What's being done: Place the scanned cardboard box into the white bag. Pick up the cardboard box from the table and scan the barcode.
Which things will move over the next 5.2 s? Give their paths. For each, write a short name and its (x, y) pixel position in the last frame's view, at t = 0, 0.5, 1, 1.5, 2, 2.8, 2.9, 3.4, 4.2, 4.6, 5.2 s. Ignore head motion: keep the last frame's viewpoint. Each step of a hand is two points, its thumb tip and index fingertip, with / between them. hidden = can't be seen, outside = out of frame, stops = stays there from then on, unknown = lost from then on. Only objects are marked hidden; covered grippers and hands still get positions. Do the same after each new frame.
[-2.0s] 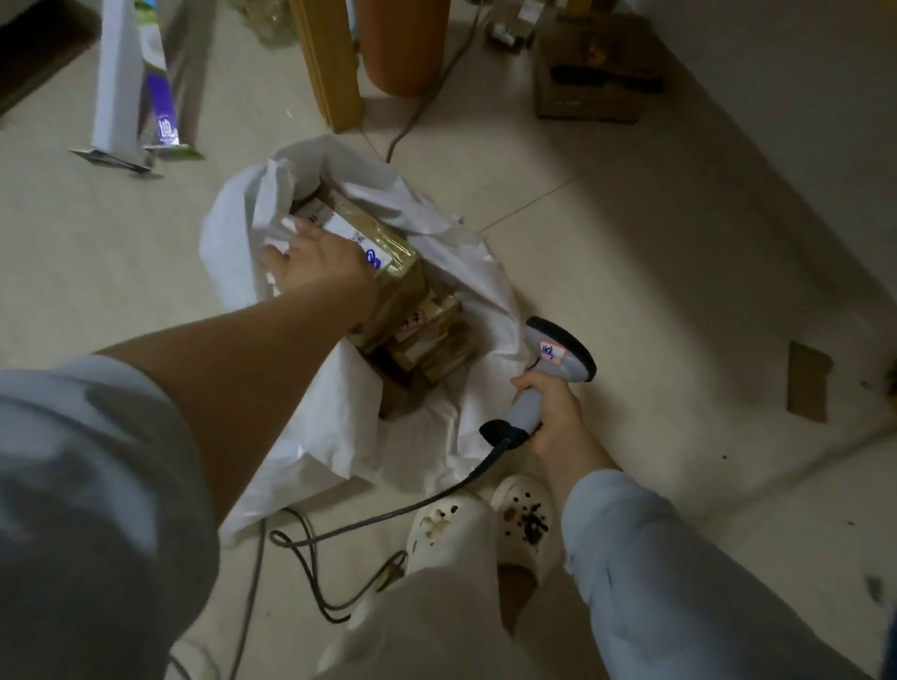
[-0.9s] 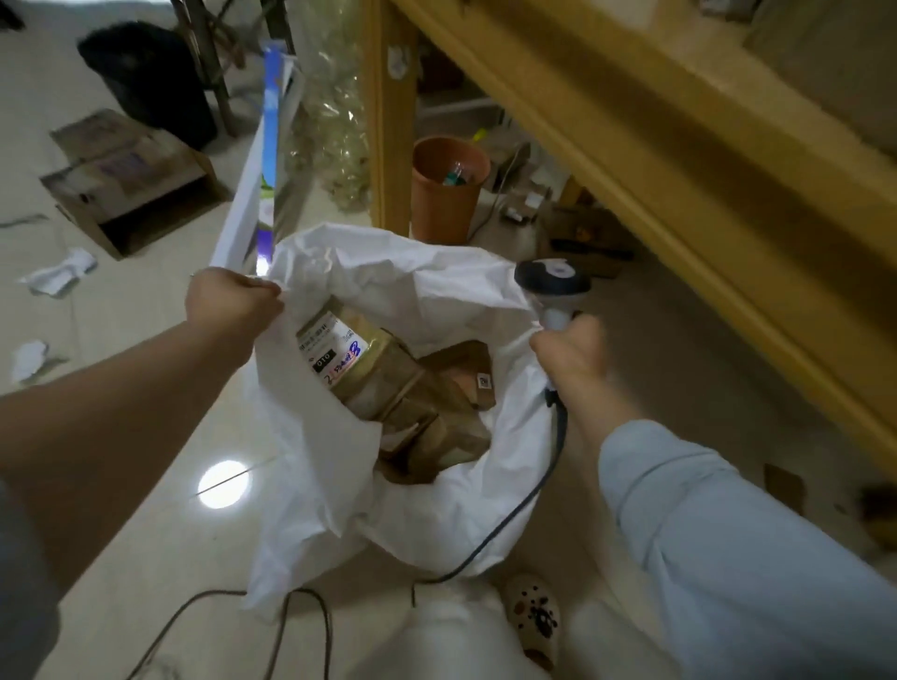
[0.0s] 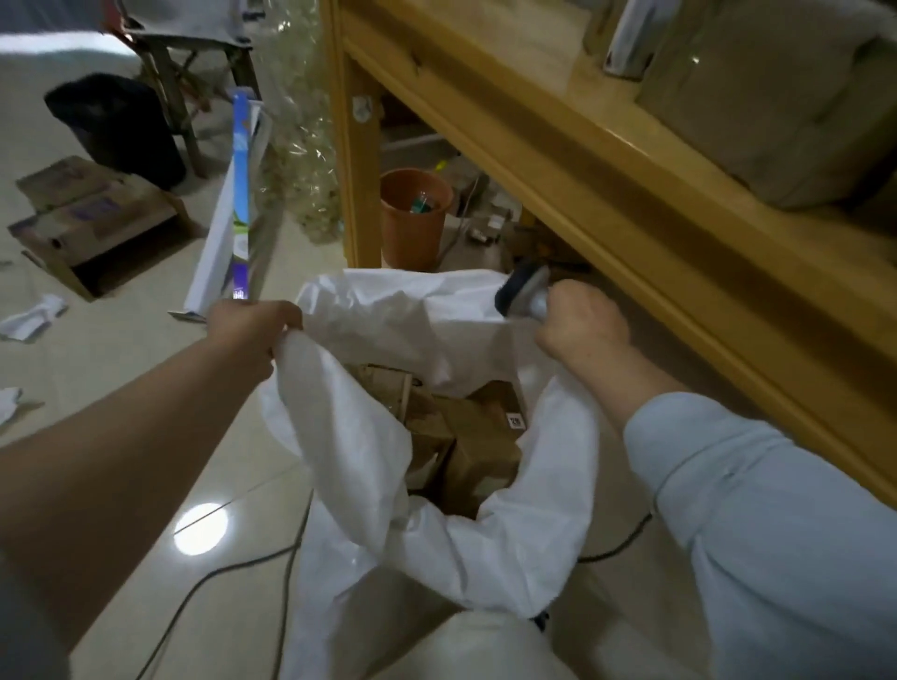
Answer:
grey barcode scanner: (527, 294) (505, 351) (497, 408) (546, 351) outside hidden hidden hidden hidden hidden hidden
white woven bag: (428, 456) (405, 449) (380, 481) hidden hidden hidden hidden hidden hidden hidden hidden
left hand: (300, 318)/(277, 314) (274, 384)/(246, 356) (318, 468)/(307, 437) (387, 411)/(381, 382) (630, 248)/(614, 218) outside outside outside unknown
right hand: (550, 323)/(552, 305) (521, 385)/(519, 373) (503, 438)/(507, 428) (516, 384)/(530, 375) (871, 280)/(812, 374) unknown

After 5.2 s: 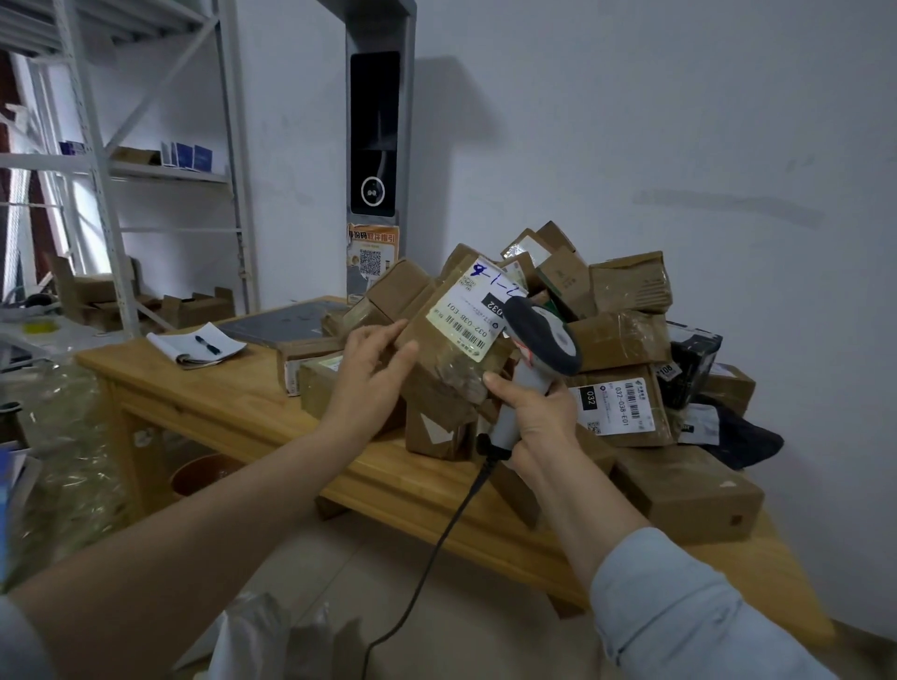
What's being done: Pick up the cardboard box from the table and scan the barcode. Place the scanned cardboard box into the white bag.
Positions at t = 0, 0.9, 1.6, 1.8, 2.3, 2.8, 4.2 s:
grey barcode scanner: (533, 367) (353, 397) (287, 415) (278, 420) (249, 426) (262, 524) (285, 648)
white woven bag: (266, 641) (266, 641) (266, 641) (266, 641) (266, 641) (266, 641) outside
flat cardboard box with blue-marked label: (455, 336) (215, 352) (138, 383) (127, 391) (112, 409) (54, 525) outside
left hand: (415, 341)/(401, 308) (245, 260)/(189, 243) (178, 284)/(125, 273) (168, 290)/(111, 279) (155, 306)/(94, 292) (60, 461)/(17, 478) outside
right hand: (477, 381)/(509, 361) (319, 436)/(344, 412) (258, 458)/(274, 424) (251, 464)/(264, 433) (220, 475)/(236, 442) (210, 548)/(227, 545) (255, 655)/(258, 664)

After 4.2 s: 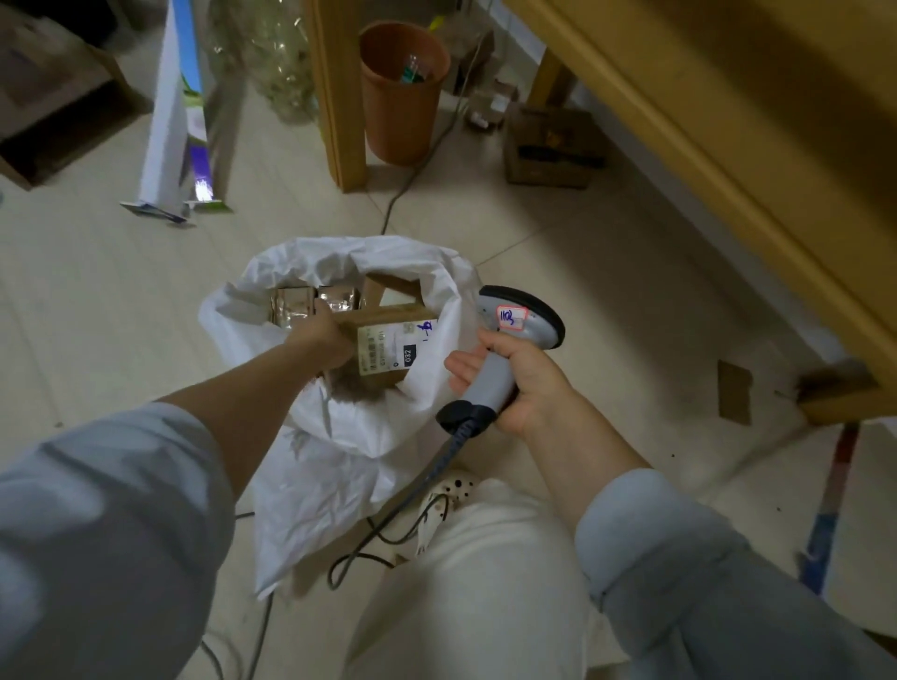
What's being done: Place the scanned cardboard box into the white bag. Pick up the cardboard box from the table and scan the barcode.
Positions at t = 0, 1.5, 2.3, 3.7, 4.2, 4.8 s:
grey barcode scanner: (502, 351) hidden hidden hidden (667, 389) (489, 309)
small cardboard box with white sticker: hidden outside hidden hidden (251, 164) (332, 251)

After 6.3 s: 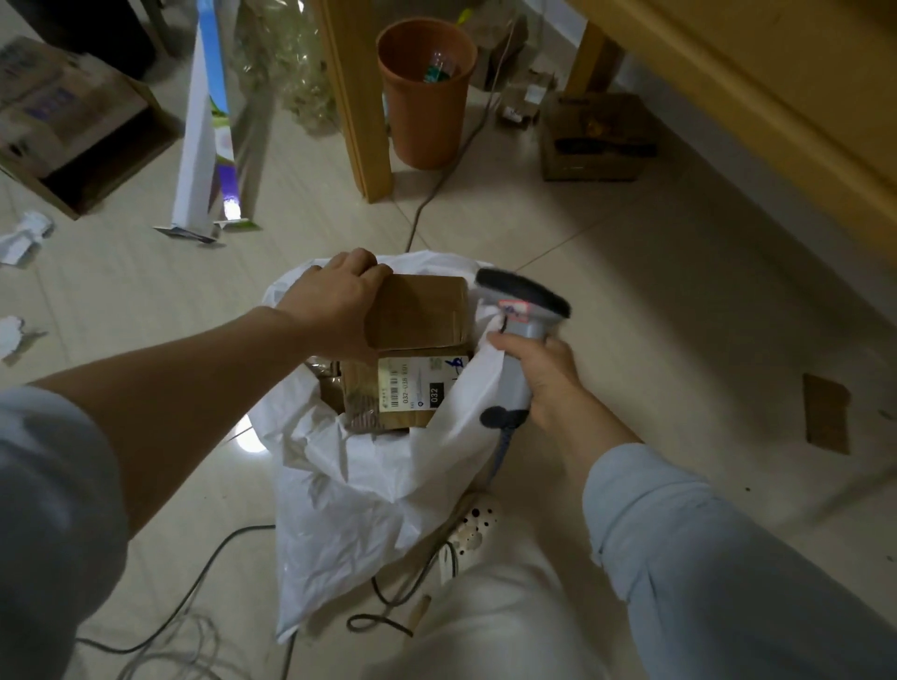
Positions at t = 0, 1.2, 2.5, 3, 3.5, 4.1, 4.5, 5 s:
grey barcode scanner: (519, 336) (521, 337) (562, 358) (564, 400) outside hidden hidden hidden
white woven bag: (378, 435) (362, 412) (371, 455) (348, 553) hidden hidden hidden hidden
small cardboard box with white sticker: (413, 314) (465, 428) stops
left hand: (390, 356)/(393, 264) (293, 361)/(283, 368) (250, 396)/(241, 408) (293, 381)/(275, 367) (611, 376)/(616, 259) unknown
right hand: (484, 339)/(500, 340) (497, 349)/(515, 349) (527, 375)/(556, 377) (522, 387)/(544, 411) (819, 593)/(784, 590) unknown

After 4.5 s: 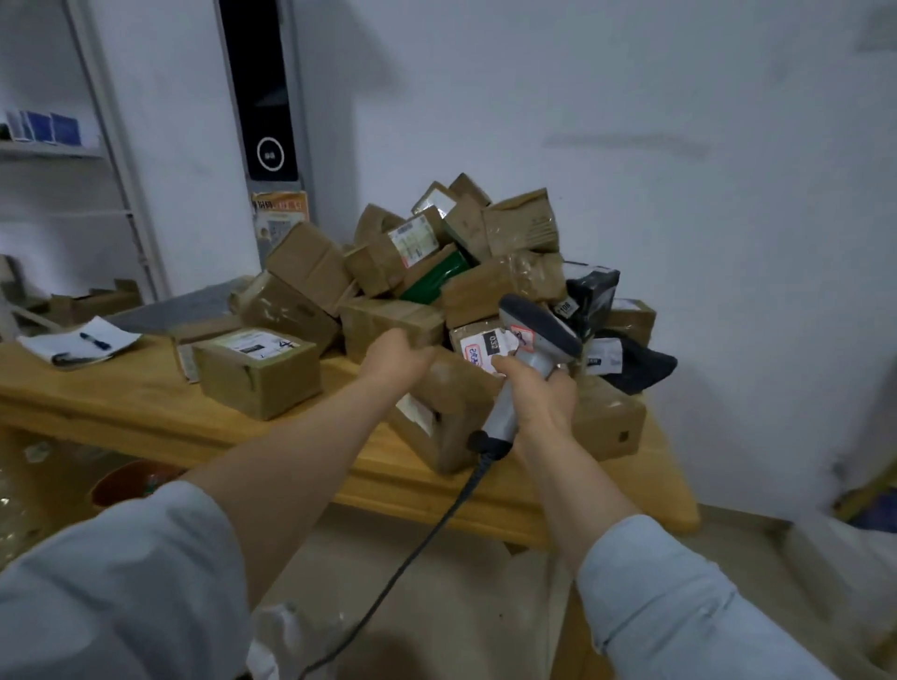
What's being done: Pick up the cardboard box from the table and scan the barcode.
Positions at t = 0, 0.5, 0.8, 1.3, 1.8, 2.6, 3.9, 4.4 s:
grey barcode scanner: (524, 365) (580, 272) (595, 282) (563, 256) (400, 281) (324, 311) (193, 369) (180, 377)
cardboard box with 150 label: (520, 224) (532, 219) (532, 220) (477, 173) (301, 251) (248, 306) (99, 344) (89, 353)
left hand: (432, 345)/(421, 350) (564, 188)/(476, 176) (559, 204)/(489, 189) (488, 193)/(414, 140) (310, 319)/(214, 199) (205, 324)/(197, 298) (71, 395)/(43, 369) (63, 400)/(33, 376)
right hand: (494, 358)/(520, 365) (557, 257)/(557, 268) (563, 273)/(568, 281) (534, 240)/(537, 248) (364, 262)/(383, 271) (279, 312)/(300, 302) (138, 366)/(160, 392) (124, 376)/(145, 400)

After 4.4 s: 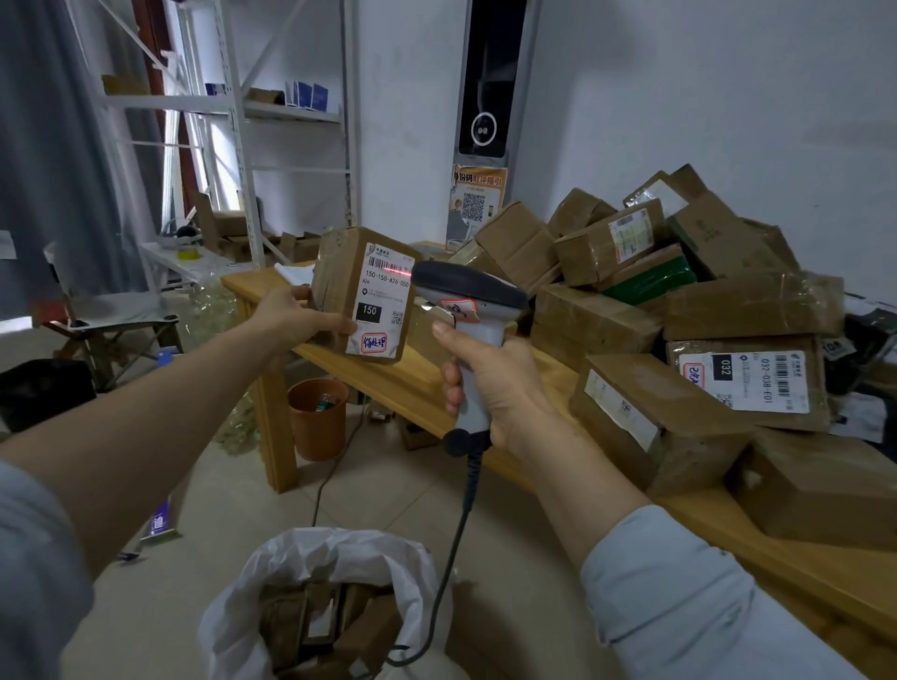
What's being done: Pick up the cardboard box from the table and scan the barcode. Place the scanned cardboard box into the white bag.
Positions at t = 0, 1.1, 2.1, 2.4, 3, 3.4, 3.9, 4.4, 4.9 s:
grey barcode scanner: (472, 339) (430, 374) (400, 516) (423, 490) (549, 379) (660, 383) (736, 415) (680, 392) (663, 408)
cardboard box with 150 label: (364, 294) (336, 337) (327, 630) stops
long cardboard box with side label: (656, 421) (656, 421) (656, 421) (656, 421) (656, 421) (656, 421) (612, 410) (574, 391) (552, 394)
left hand: (357, 332)/(328, 305) (327, 362)/(308, 354) (312, 547)/(303, 563) (363, 478)/(351, 493) (467, 353)/(447, 335) (590, 390)/(616, 359) (561, 364)/(577, 357) (615, 351)/(555, 351) (553, 372)/(518, 391)
right hand: (431, 327)/(444, 352) (396, 359)/(411, 378) (373, 497)/(378, 516) (395, 464)/(397, 490) (510, 373)/(517, 379) (619, 381)/(618, 384) (697, 401)/(721, 416) (642, 375)/(652, 380) (627, 389)/(628, 393)

